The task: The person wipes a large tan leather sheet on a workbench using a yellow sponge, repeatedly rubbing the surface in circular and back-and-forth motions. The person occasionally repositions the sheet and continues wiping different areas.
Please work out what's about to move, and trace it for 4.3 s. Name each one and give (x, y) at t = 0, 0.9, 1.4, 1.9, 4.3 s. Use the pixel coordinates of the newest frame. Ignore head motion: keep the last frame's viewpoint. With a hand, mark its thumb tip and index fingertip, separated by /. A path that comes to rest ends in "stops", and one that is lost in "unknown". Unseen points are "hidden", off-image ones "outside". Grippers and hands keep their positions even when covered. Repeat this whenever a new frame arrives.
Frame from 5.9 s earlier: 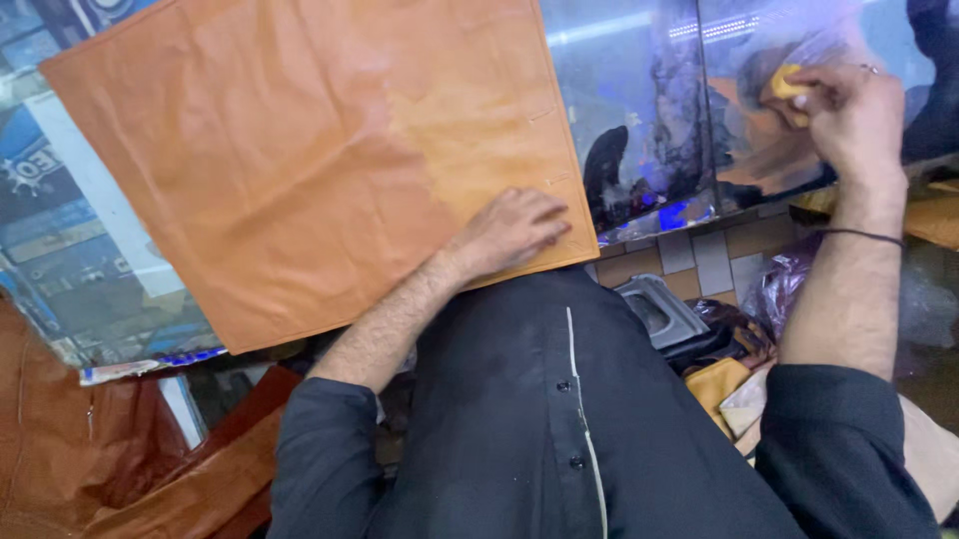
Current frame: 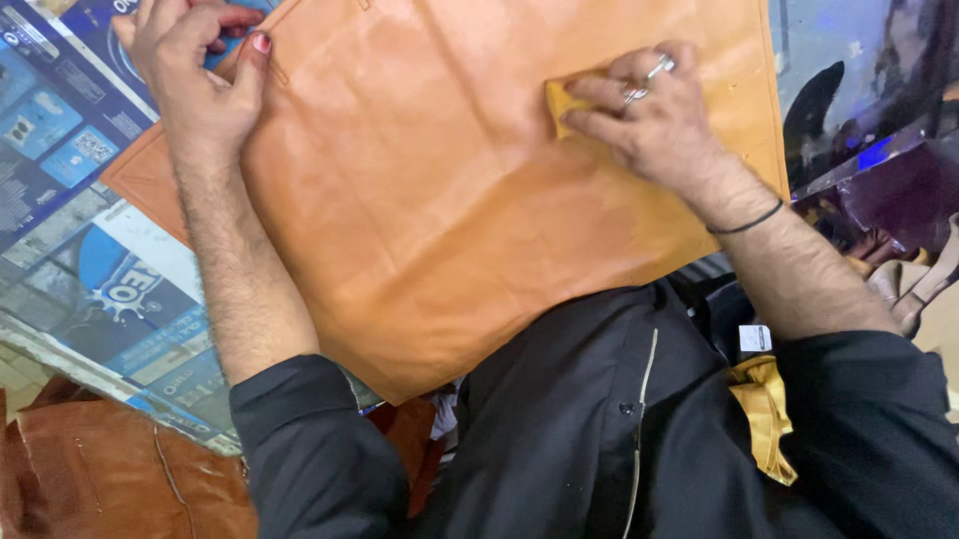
large tan leather sheet: (465, 157) (465, 151) (468, 146) (474, 140) (490, 114)
yellow sponge: (569, 105) (535, 63) (514, 36) hidden outside
left hand: (256, 54)/(249, 37) (262, 52)/(256, 31) (262, 51)/(255, 28) (260, 48)/(253, 25) (64, 54)/(24, 26)

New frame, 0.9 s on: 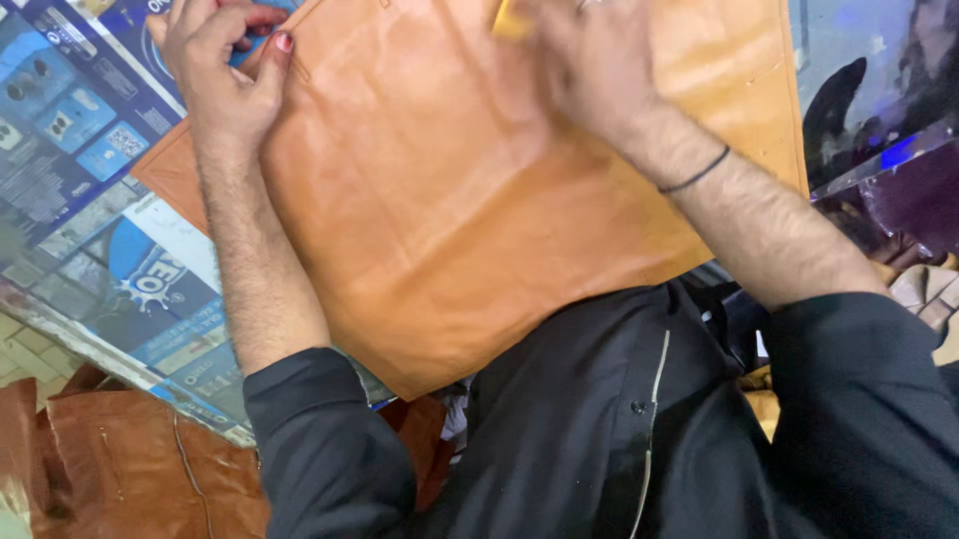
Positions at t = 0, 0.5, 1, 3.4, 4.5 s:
large tan leather sheet: (479, 150) (483, 144) (489, 139) (499, 107) (501, 123)
yellow sponge: (550, 62) (529, 35) hidden outside hidden
left hand: (284, 52)/(279, 32) (285, 51)/(278, 29) (283, 49)/(277, 26) (100, 55)/(65, 29) (234, 207)/(218, 184)

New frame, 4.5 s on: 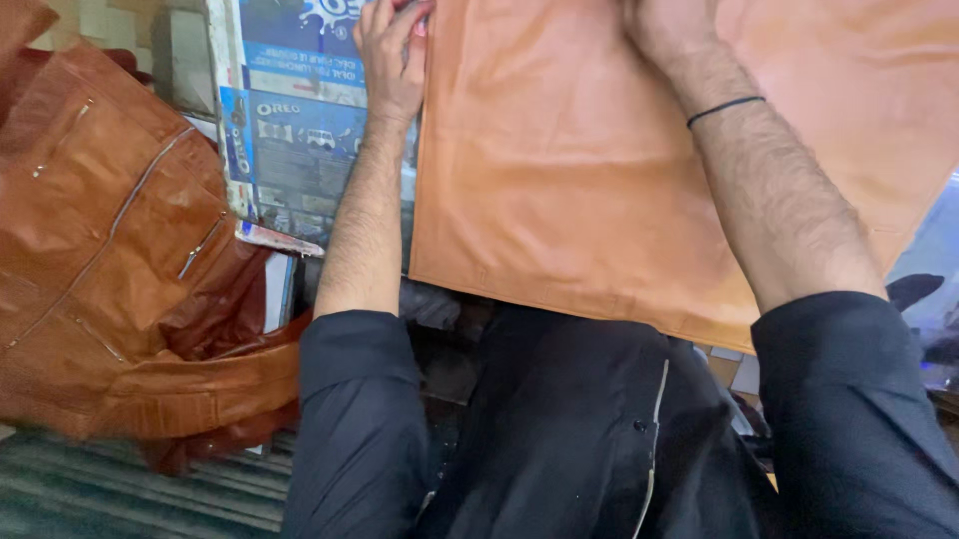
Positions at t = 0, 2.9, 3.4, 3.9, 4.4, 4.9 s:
large tan leather sheet: (659, 142) (582, 70) (674, 46) (754, 36) stops
yellow sponge: hidden (913, 321) (866, 268) (817, 257) (804, 245) (811, 241)
left hand: (429, 20)/outside outside (739, 226)/(747, 225) (918, 174)/(955, 148) outside outside
right hand: (592, 40)/(574, 26) (923, 330)/outside (871, 278)/(909, 267) (823, 271)/(851, 254) (806, 256)/(829, 240) (816, 253)/(839, 235)

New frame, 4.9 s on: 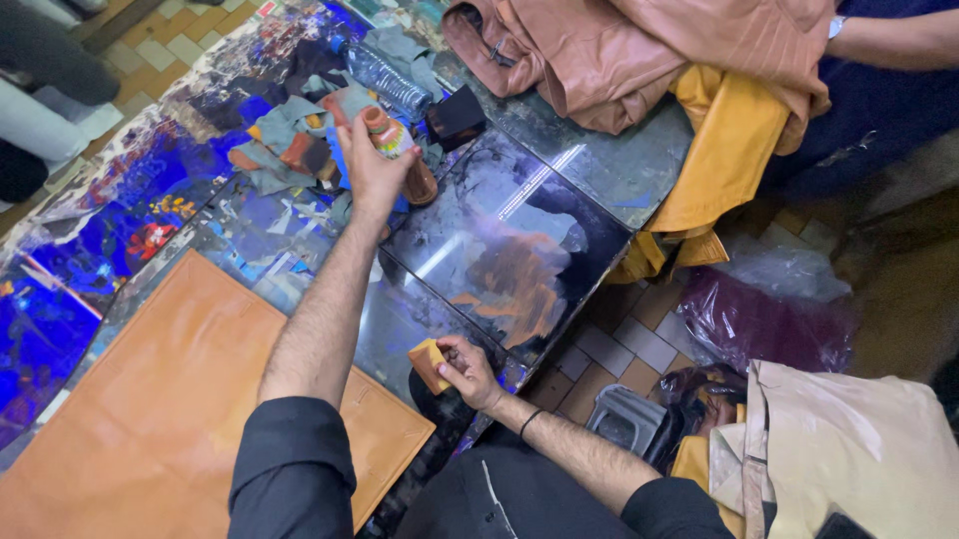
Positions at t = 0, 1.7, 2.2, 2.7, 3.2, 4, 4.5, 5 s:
yellow sponge: (430, 365) (415, 374) (408, 377) stops
bottle of tan dye: (399, 153) (396, 237) (405, 228) stops
left hand: (419, 152)/(369, 113) (413, 240)/(398, 211) (408, 242)/(398, 209) (407, 242)/(397, 209) (405, 245)/(395, 210) (406, 244)/(398, 216) unknown
right hand: (440, 365)/(436, 345) (427, 378)/(424, 354) (417, 383)/(415, 359) stops

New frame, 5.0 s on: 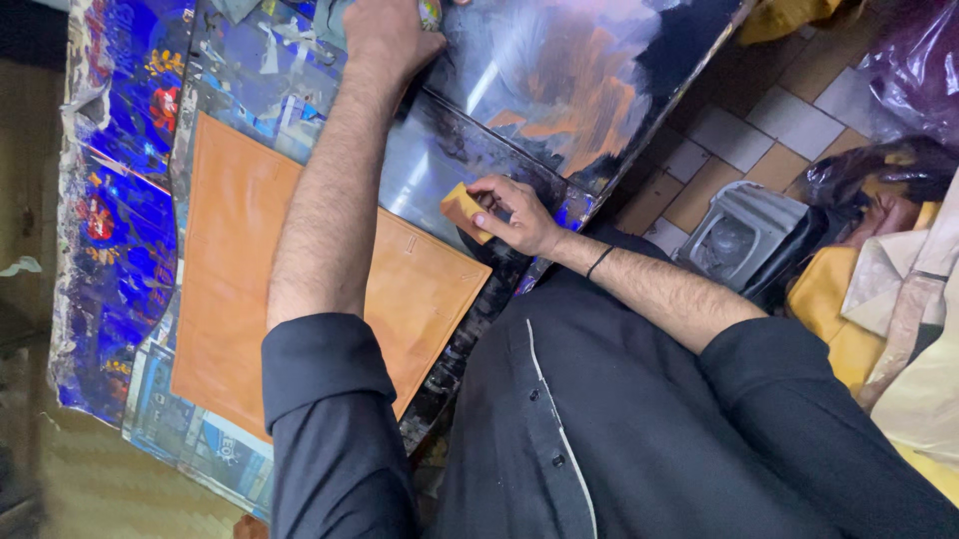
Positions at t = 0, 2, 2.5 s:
large tan leather sheet: (295, 284) (295, 284) (349, 320)
yellow sponge: (468, 213) outside outside
bottle of tan dye: (424, 24) outside hidden
left hand: (438, 40)/(411, 5) (420, 69)/(360, 52) (530, 294)/(516, 279)
right hand: (477, 217)/(471, 189) outside outside

